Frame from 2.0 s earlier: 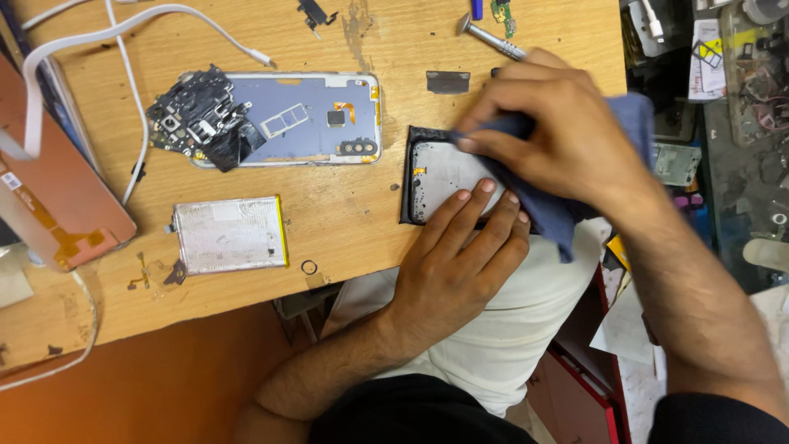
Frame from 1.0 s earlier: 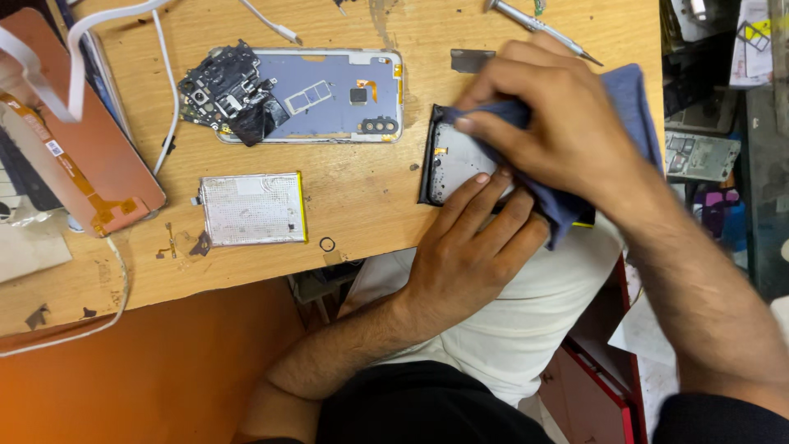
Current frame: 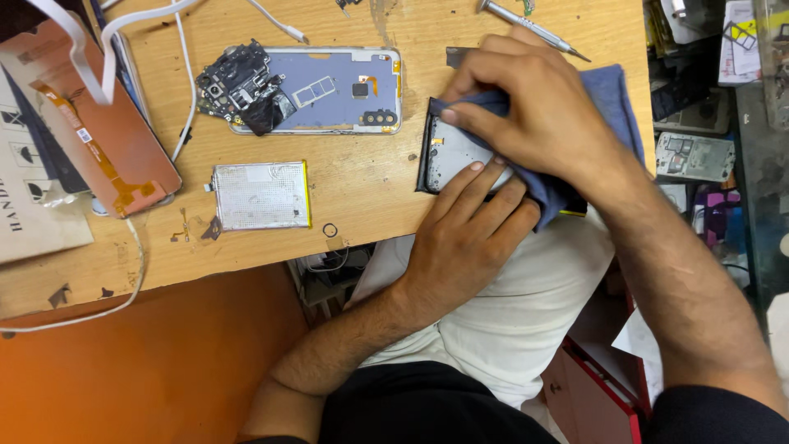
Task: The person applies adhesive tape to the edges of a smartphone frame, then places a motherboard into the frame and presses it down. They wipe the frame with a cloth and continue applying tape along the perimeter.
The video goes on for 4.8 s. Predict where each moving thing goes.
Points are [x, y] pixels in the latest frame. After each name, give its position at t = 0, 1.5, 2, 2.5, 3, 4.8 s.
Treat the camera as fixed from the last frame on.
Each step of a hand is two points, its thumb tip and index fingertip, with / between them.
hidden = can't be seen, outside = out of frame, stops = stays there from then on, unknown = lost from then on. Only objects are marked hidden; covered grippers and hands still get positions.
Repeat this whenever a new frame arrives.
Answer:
blue cloth: [567, 138] [541, 163] [556, 132] [551, 128] [715, 203] hidden
left hand: [521, 217]/[528, 202] [514, 224]/[534, 197] [518, 216]/[529, 184] [514, 208]/[517, 185] [535, 219]/[525, 195] [527, 231]/[539, 199]
right hand: [456, 120]/[472, 105] [476, 120]/[477, 99] [471, 142]/[445, 127] [463, 134]/[442, 127] [649, 159]/[651, 143] unknown

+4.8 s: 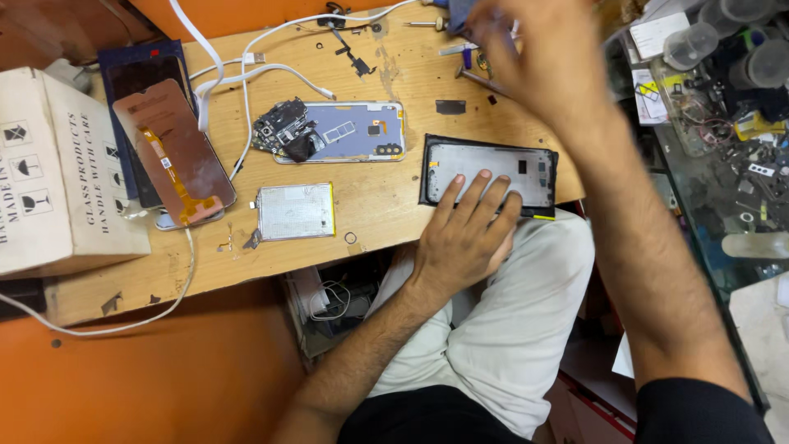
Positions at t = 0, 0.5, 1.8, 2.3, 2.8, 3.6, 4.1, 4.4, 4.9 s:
small dark scraper blade: [450, 107] [457, 85] [536, 140] [541, 151] [530, 148] [528, 149] [523, 148] [522, 148] [515, 147]
left hand: [507, 228]/[512, 197] [506, 224]/[512, 190] [508, 213]/[520, 190] [512, 217]/[515, 200] [507, 216]/[503, 200] [498, 215]/[494, 200] [498, 217]/[494, 200] [496, 214]/[492, 198] [501, 220]/[488, 202]

